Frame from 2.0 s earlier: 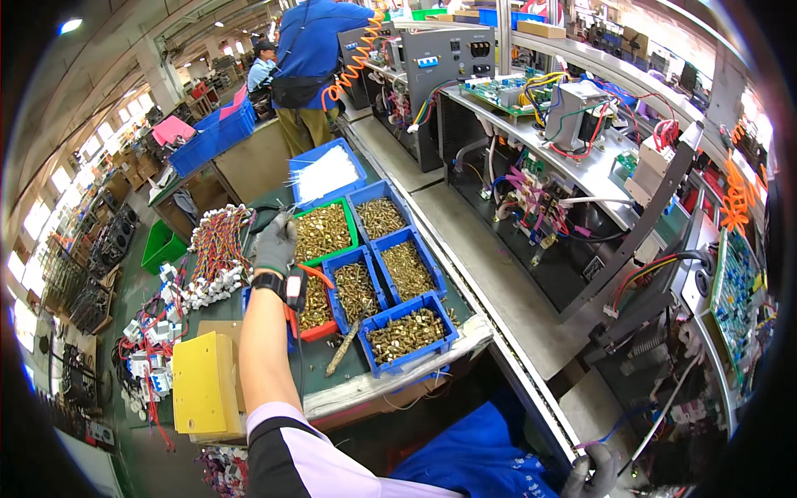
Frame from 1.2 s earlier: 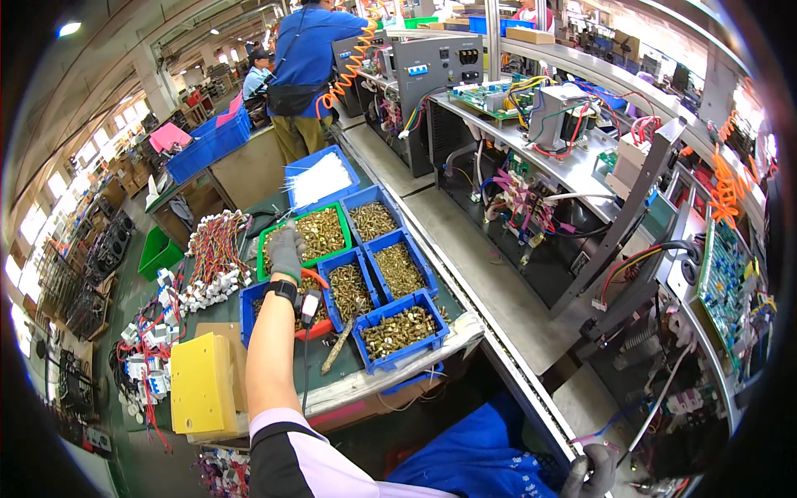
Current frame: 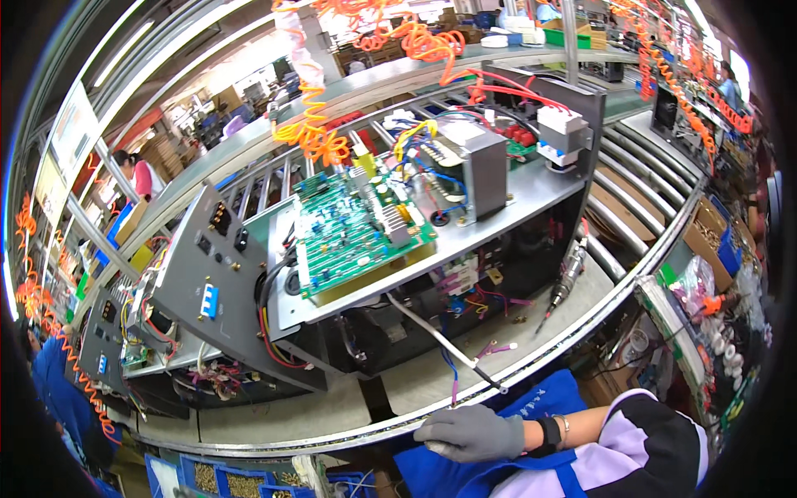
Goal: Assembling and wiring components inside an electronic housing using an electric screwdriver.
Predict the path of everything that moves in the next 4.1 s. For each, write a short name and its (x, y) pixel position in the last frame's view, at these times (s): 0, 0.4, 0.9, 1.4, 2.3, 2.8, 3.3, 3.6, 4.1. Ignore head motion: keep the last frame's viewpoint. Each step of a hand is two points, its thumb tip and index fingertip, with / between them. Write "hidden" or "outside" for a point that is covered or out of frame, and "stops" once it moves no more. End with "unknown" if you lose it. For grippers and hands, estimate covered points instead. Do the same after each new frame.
left hand: outside (360, 425)/(359, 414) (466, 360)/(466, 359) (461, 352)/(458, 350) (449, 377)/(435, 361) (448, 376)/(435, 356) (458, 411)/(452, 399) (455, 394)/(450, 381) (454, 368)/(449, 364)
right hand: (432, 446)/(420, 436) (488, 423)/(481, 411) (554, 375)/(551, 364) (562, 360)/(558, 347) (594, 346)/(592, 335) (581, 373)/(579, 362) (529, 326)/(530, 315) (547, 348)/(546, 335) (564, 352)/(563, 341)

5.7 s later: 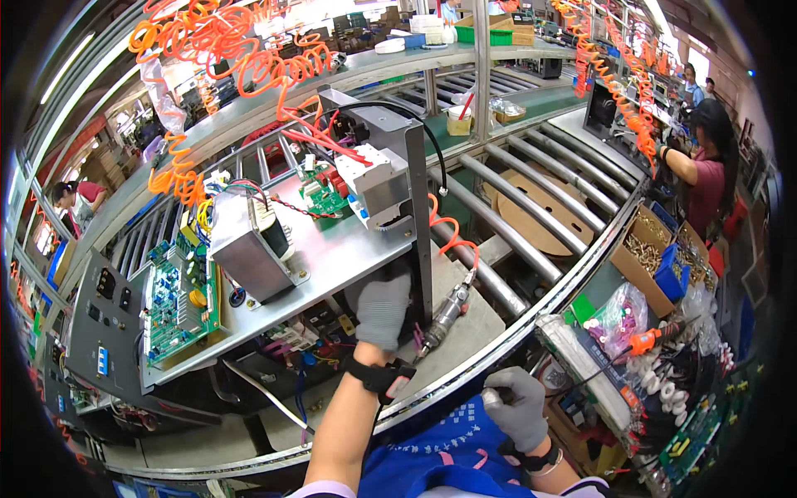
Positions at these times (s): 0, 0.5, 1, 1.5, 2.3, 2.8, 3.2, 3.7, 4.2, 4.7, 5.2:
red wire with ring terminal: hidden (411, 279) (411, 286) (395, 303) (396, 314) (393, 312) hidden hidden hidden hidden hidden
black wire with purple sleeve: (381, 298) (381, 298) (381, 298) (381, 298) (376, 317) (369, 319) (371, 314) (366, 323) (366, 318) hidden hidden
left hand: (407, 283)/(406, 281) (421, 292)/(424, 306) (410, 302)/(418, 306) (387, 319)/(405, 325) (399, 328)/(407, 330) (388, 327)/(408, 330) (385, 351)/(391, 335) (375, 376)/(384, 350) (356, 337)/(368, 332) (385, 331)/(379, 311) (393, 317)/(392, 315)
right hand: (489, 393)/(489, 386) (476, 375)/(473, 362) (472, 382)/(466, 371) (437, 356)/(430, 341) (412, 358)/(407, 344) (398, 352)/(389, 338) (397, 336)/(398, 318) (390, 332)/(390, 314) (388, 350)/(384, 333) (372, 332)/(366, 311) (389, 316)/(388, 311)

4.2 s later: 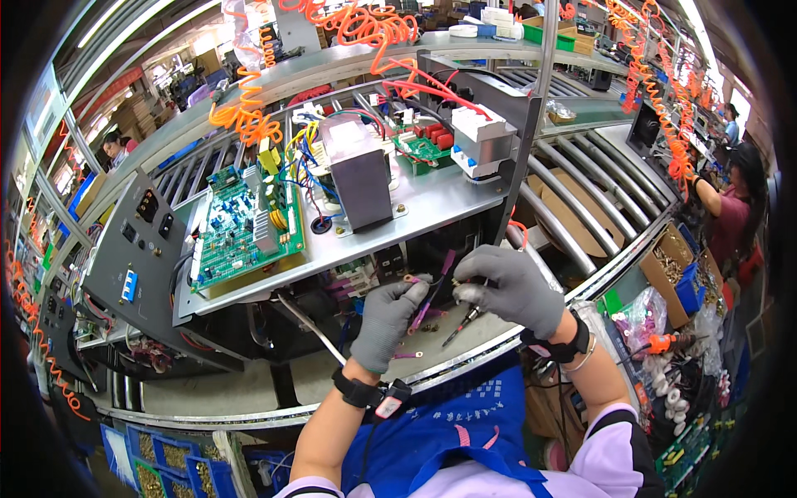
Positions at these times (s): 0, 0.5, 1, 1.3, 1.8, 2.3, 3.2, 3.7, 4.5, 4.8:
left hand: (423, 286)/(431, 284) (449, 285)/(444, 266) (455, 273)/(453, 272) (459, 272)/(456, 275) (466, 279)/(463, 279) (444, 276)/(444, 269) (421, 281)/(422, 274) (416, 275)/(421, 265) (457, 282)/(456, 272) (402, 279)/(404, 268)
right hand: (461, 296)/(461, 279) (446, 278)/(441, 259) (457, 269)/(455, 265) (453, 264)/(449, 255) (448, 274)/(449, 267) (435, 274)/(437, 256) (407, 272)/(409, 254) (409, 269)/(411, 253) (424, 257)/(427, 248) (444, 269)/(450, 257)

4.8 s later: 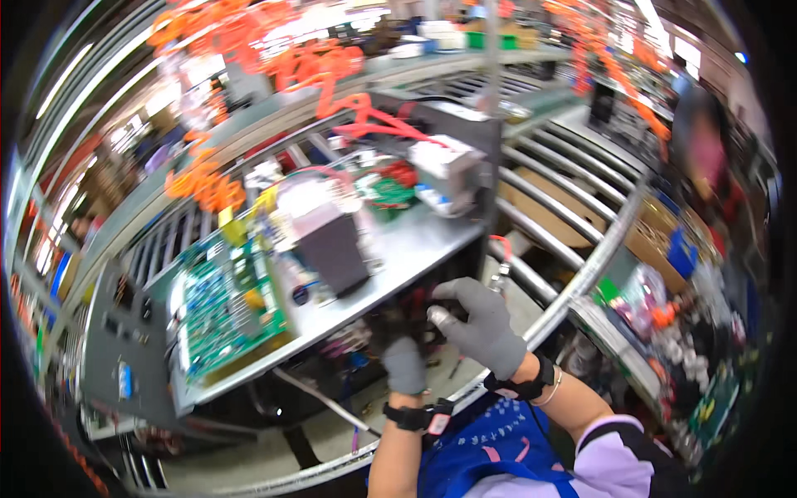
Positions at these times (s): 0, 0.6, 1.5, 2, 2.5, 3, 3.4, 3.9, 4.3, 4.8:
silver power screwdriver with orange hose: (497, 283) (477, 312) (502, 395) (463, 421) (524, 417) (484, 403) (482, 399) (473, 408) stops
left hand: (398, 322)/(397, 309) (391, 306)/(396, 305) (396, 304)/(403, 303) (397, 306)/(404, 304) (401, 305)/(407, 302) (393, 311)/(409, 305) (397, 305)/(407, 302) (421, 315)/(428, 309) (428, 311)/(433, 305) (428, 300)/(432, 296)
right hand: (441, 309)/(445, 295) (489, 267)/(496, 270) (534, 403)/(539, 394) (488, 425)/(452, 393) (524, 427)/(498, 410) (475, 399)/(454, 398) (485, 367)/(444, 393) (462, 393)/(439, 396) (455, 412)/(436, 390) (458, 404)/(440, 394)

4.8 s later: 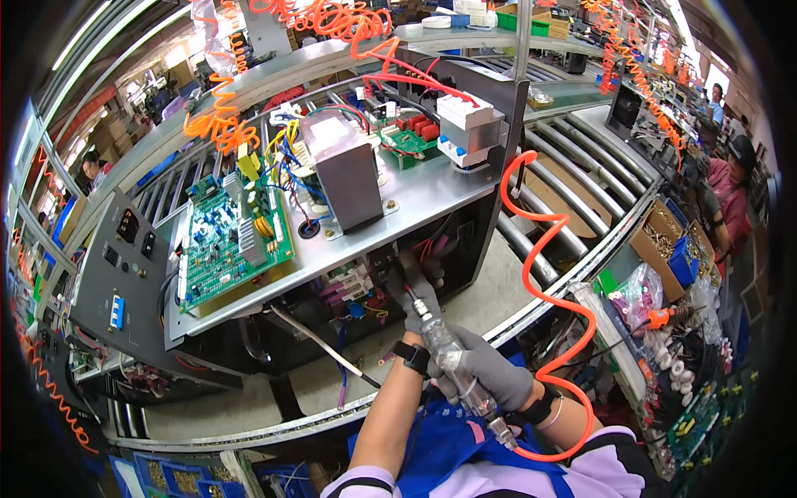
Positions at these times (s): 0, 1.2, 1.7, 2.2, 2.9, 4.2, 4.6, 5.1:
silver power screwdriver with orange hose: (458, 367) (525, 403) (499, 402) (487, 410) (495, 407) (535, 394) (514, 388) (499, 382)
brass screw: hidden hidden hidden (347, 363) (407, 342) (462, 298) (436, 299) (419, 291)
left hand: (427, 258)/(432, 254) (426, 333)/(424, 320) (355, 370)/(350, 358) (354, 369)/(354, 365) (397, 337)/(410, 336) (433, 276)/(429, 281) (412, 285)/(410, 283) (402, 296)/(404, 283)
right hand: (446, 360)/(429, 350) (532, 407)/(502, 390) (510, 408)/(479, 395) (496, 418)/(464, 402) (510, 423)/(468, 402) (553, 404)/(505, 383) (524, 405)/(485, 380) (499, 387)/(466, 370)

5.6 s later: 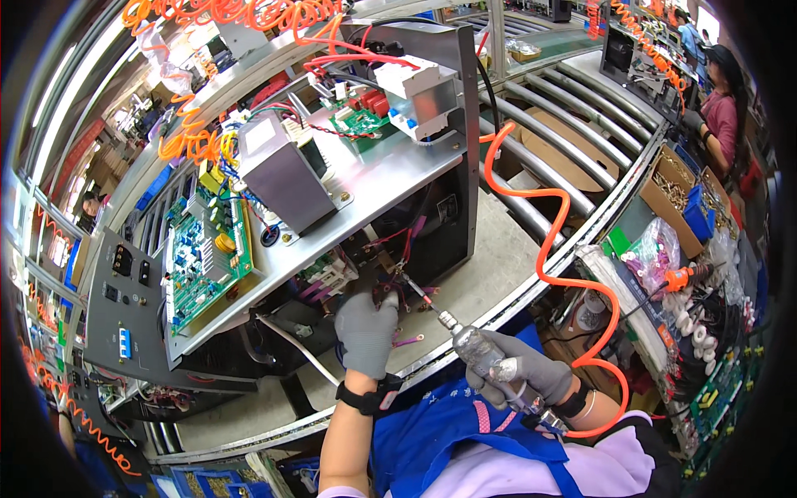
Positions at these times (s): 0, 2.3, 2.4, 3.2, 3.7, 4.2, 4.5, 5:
silver power screwdriver with orange hose: (494, 365) (501, 359) (501, 357) (514, 347) (506, 353) (504, 354) (498, 355) (457, 359)
black wire with purple sleeve: (418, 227) (418, 227) (418, 227) (420, 224) (421, 225) (421, 226) (419, 227) (412, 244)
thin wire with purple sleeve: (422, 291) (422, 291) (422, 291) (413, 272) (408, 260) (408, 263) (409, 267) hidden
brass screw: (402, 274) (407, 259) (406, 258) (411, 253) (406, 259) (406, 262) (402, 263) hidden
left hand: (389, 296)/(374, 271) (395, 264)/(388, 256) (395, 260)/(386, 253) (421, 265)/(410, 263) (401, 261)/(399, 259) (410, 266)/(404, 260) (424, 264)/(412, 272) (395, 256)/(397, 257)
right hand: (495, 372)/(462, 352) (509, 365)/(476, 344) (509, 363)/(474, 344) (533, 318)/(468, 329) (526, 331)/(470, 339) (504, 355)/(473, 338) (492, 362)/(467, 339) (447, 350)/(433, 349)

